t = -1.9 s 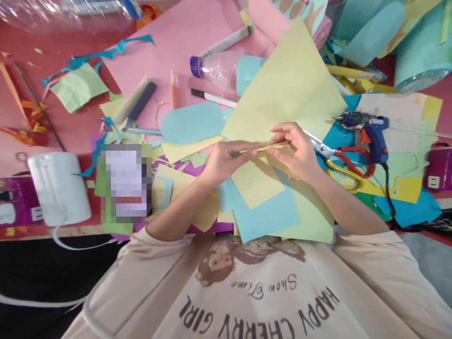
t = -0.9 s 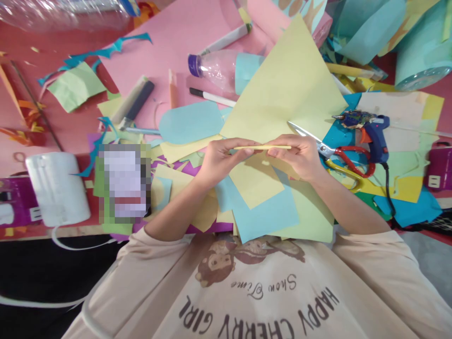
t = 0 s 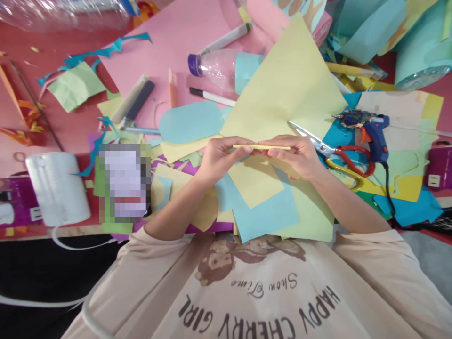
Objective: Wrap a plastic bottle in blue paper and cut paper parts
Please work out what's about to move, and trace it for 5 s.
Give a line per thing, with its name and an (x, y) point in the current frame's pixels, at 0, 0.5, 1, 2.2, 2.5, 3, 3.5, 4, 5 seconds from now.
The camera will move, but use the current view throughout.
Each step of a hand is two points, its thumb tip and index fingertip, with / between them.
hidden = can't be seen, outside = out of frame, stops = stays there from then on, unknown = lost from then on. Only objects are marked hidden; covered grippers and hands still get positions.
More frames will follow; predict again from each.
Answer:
thin yellow paper tube: (262, 147) (258, 142) (255, 148) (258, 143) (259, 143) (257, 133) (252, 145) (244, 147) hidden
small yellow paper sheet: (256, 182) (256, 182) (256, 182) (256, 182) (256, 182) (256, 182) (256, 182) (276, 147) (258, 169)
left hand: (254, 147)/(258, 147) (252, 143)/(254, 142) (258, 155)/(266, 144) (251, 146)/(247, 116) (250, 146)/(247, 115) (238, 132)/(227, 109) (237, 129)/(237, 124) (217, 117)/(219, 148) (254, 151)/(262, 146)
right hand: (268, 154)/(258, 145) (271, 145)/(271, 128) (270, 147)/(274, 135) (269, 144)/(268, 132) (271, 141)/(268, 141) (276, 134)/(280, 133) (259, 168)/(261, 161) (296, 122)/(297, 124) (268, 146)/(266, 149)

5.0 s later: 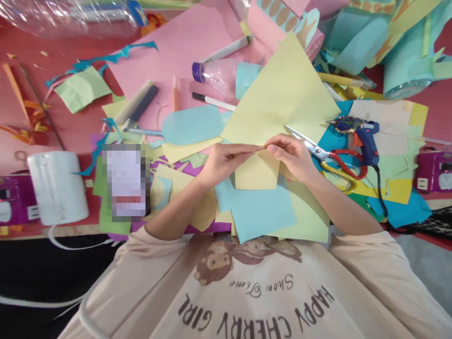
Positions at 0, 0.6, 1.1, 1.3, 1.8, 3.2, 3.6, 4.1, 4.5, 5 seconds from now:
small yellow paper sheet: (256, 169) (257, 167) (258, 168) (259, 168) (258, 170) (258, 160) (259, 170) (260, 169) (261, 165) (261, 165)
left hand: (253, 154)/(261, 148) (256, 153)/(256, 149) (255, 152)/(254, 150) (255, 152)/(254, 152) (258, 158)/(258, 154) (245, 139)/(250, 141) (258, 152)/(259, 148) (252, 146)/(256, 146) (251, 149)/(256, 144) (251, 152)/(257, 146)
right hand: (266, 149)/(265, 152) (265, 152)/(263, 151) (265, 153)/(262, 153) (265, 153)/(263, 154) (263, 156)/(261, 156) (272, 142)/(271, 142) (264, 151)/(264, 151) (265, 148)/(266, 148) stops

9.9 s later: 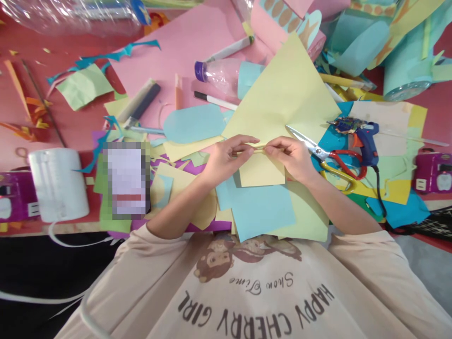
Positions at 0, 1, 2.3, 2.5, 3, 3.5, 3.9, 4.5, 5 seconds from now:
small yellow paper sheet: (261, 167) (260, 163) (259, 161) (260, 160) (259, 159) (260, 158) (260, 156) (273, 155) (269, 158)
left hand: (254, 150)/(258, 143) (255, 151)/(254, 141) (254, 148)/(258, 147) (255, 150)/(257, 145) (254, 152)/(253, 137) (252, 152)/(256, 141) (257, 155)/(258, 140) (267, 174)/(263, 155) (267, 191)/(264, 130)

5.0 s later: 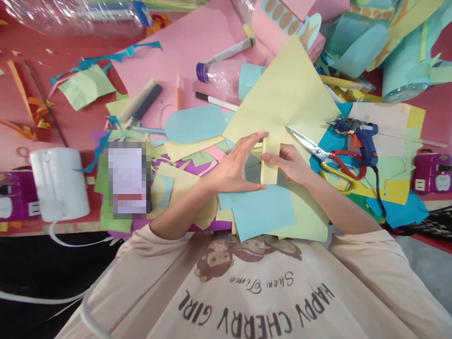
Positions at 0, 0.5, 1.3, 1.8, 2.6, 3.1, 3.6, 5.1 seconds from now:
small yellow paper sheet: (270, 158) (268, 155) (265, 155) (262, 156) (257, 152) (259, 153) (258, 152) (254, 149)
blue hot glue gun: (357, 131) (357, 131) (357, 131) (357, 131) (357, 131) (358, 131) hidden (307, 129)
left hand: (267, 191)/(265, 130) (267, 183)/(265, 133) (266, 181)/(265, 131) (261, 155)/(258, 154) (257, 152)/(252, 151) (257, 154)/(253, 152) (257, 152)/(253, 151) (254, 150)/(249, 147)
right hand: (261, 156)/(261, 160) (257, 162)/(268, 166) (256, 163)/(269, 166) (257, 167)/(259, 171) (272, 157)/(277, 164) (353, 151)/(363, 148) unknown

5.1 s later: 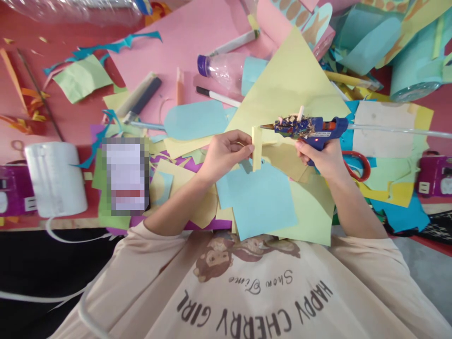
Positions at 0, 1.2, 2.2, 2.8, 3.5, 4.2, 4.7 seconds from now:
small yellow paper sheet: (256, 148) (253, 145) (250, 141) (248, 137) (245, 134) (242, 131) (241, 130)
blue hot glue gun: (312, 128) (304, 132) (300, 136) (298, 138) (296, 140) stops
left hand: (256, 149)/(251, 146) (252, 146)/(247, 143) (251, 140)/(243, 138) (251, 135)/(240, 136) (247, 131)/(237, 133) (242, 128)/(234, 130) (240, 129)/(235, 130)
right hand: (294, 142)/(301, 150) (289, 146)/(298, 153) (286, 150)/(295, 153) (285, 152)/(296, 157) (285, 154)/(295, 158) stops

